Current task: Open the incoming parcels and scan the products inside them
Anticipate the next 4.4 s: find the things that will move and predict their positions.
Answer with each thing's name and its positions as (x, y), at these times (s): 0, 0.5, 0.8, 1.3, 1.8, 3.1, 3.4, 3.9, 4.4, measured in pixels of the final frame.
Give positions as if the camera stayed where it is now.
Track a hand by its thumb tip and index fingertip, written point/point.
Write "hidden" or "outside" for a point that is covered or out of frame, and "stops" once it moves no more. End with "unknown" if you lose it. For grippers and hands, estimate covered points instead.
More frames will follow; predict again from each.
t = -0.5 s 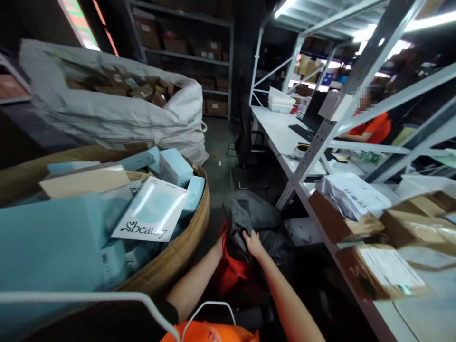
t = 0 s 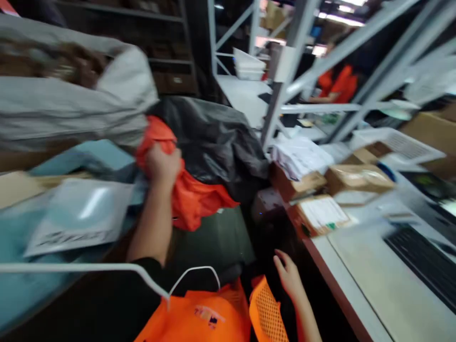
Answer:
small cardboard box with green leaf sticker: (319, 216) (319, 216) (319, 216) (337, 232) outside (392, 273) (403, 274) (402, 274) (396, 276)
red and black sack: (199, 161) (259, 208) (298, 237) stops
right hand: (277, 257)/(274, 252) outside/(319, 340) outside/(325, 339) outside outside unknown

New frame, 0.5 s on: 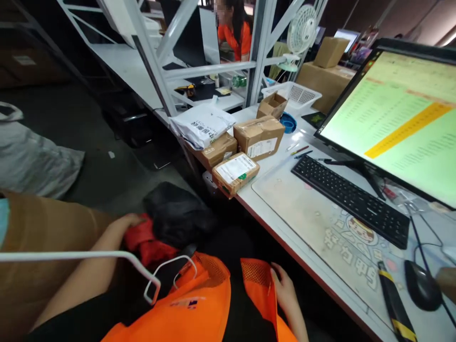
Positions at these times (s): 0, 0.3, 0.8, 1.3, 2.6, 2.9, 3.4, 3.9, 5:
small cardboard box with green leaf sticker: (236, 174) (236, 174) (247, 181) (308, 231) (286, 193) (289, 191) (287, 192) (286, 195) (282, 182)
red and black sack: (156, 191) (206, 202) stops
black and yellow utility knife: (395, 304) (395, 304) (395, 304) (395, 304) (395, 304) (371, 227) (364, 227) (342, 267) (334, 253)
right hand: (270, 268)/(267, 263) (272, 266)/(268, 260) (307, 283)/(301, 271) (328, 257)/(334, 232) unknown

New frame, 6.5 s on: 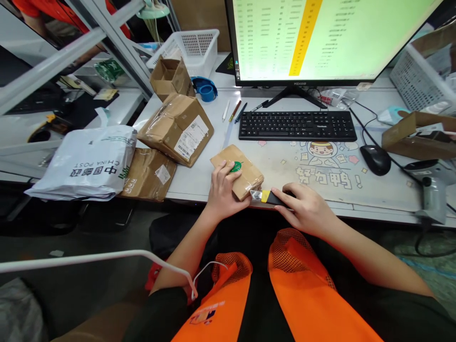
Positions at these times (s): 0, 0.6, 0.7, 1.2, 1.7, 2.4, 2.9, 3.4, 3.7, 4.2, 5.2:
small cardboard box with green leaf sticker: (238, 171) (237, 172) (236, 172) (238, 174) (255, 176) (260, 185) (274, 180) (282, 183) (282, 186) (278, 184) (275, 187)
black and yellow utility knife: (274, 198) (272, 200) (272, 199) (333, 165) (276, 207) (299, 173) (343, 171) stops
left hand: (249, 195)/(241, 175) (250, 196)/(241, 175) (250, 195)/(240, 176) (239, 195)/(237, 180) (256, 195)/(232, 181) (258, 206)/(241, 192) (264, 203)/(270, 184) (288, 200)/(280, 183) (277, 174)/(269, 151) (276, 172)/(267, 162) (246, 156)/(245, 161)
right hand: (278, 205)/(271, 191) (275, 206)/(269, 191) (276, 204)/(269, 189) (327, 169)/(327, 159) (279, 209)/(270, 193) (306, 176)/(297, 166) (297, 169)/(297, 153) (276, 141)/(276, 149) (271, 142)/(272, 154) (287, 147)/(284, 146) (302, 228)/(299, 216)

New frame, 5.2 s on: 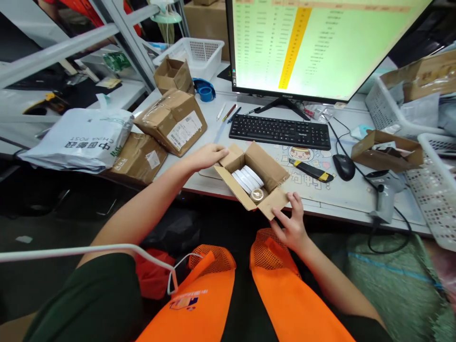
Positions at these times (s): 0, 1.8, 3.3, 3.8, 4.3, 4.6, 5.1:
small cardboard box with green leaf sticker: (252, 179) (366, 246) hidden hidden hidden hidden hidden
grey handheld barcode scanner: (385, 195) (385, 195) (385, 195) (385, 195) (389, 194) (393, 193) (308, 217)
round white tin with light blue label: (243, 181) (261, 176) hidden (258, 185) (263, 179) (262, 186) (256, 181)
round white tin with light blue label: (252, 177) (269, 160) hidden (268, 150) stops
left hand: (230, 149)/(229, 155) (271, 179)/(273, 152) unknown
right hand: (271, 217)/(269, 205) (443, 284)/(407, 262) unknown

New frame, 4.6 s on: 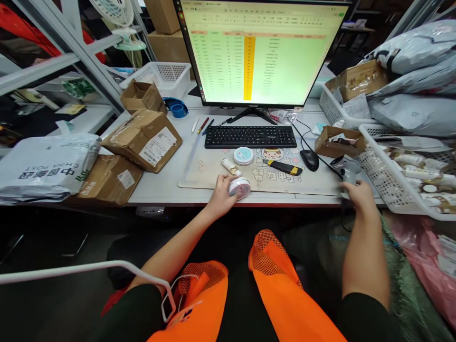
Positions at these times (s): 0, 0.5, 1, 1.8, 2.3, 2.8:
grey handheld barcode scanner: (350, 176) (281, 207) (287, 202) (290, 199) (292, 196) (346, 174)
round white tin with light blue label: (239, 188) (233, 184) (208, 180) stops
small white bottle with gold band: (231, 167) (231, 167) (231, 167) (246, 163) (250, 163) (235, 173)
left hand: (239, 192)/(236, 178) (227, 179)/(220, 175) (221, 174)/(227, 168) (257, 155)/(250, 160) (257, 161)/(249, 157) (240, 177)/(237, 171)
right hand: (338, 183)/(347, 183) (277, 222)/(274, 206) (279, 217)/(280, 211) unknown

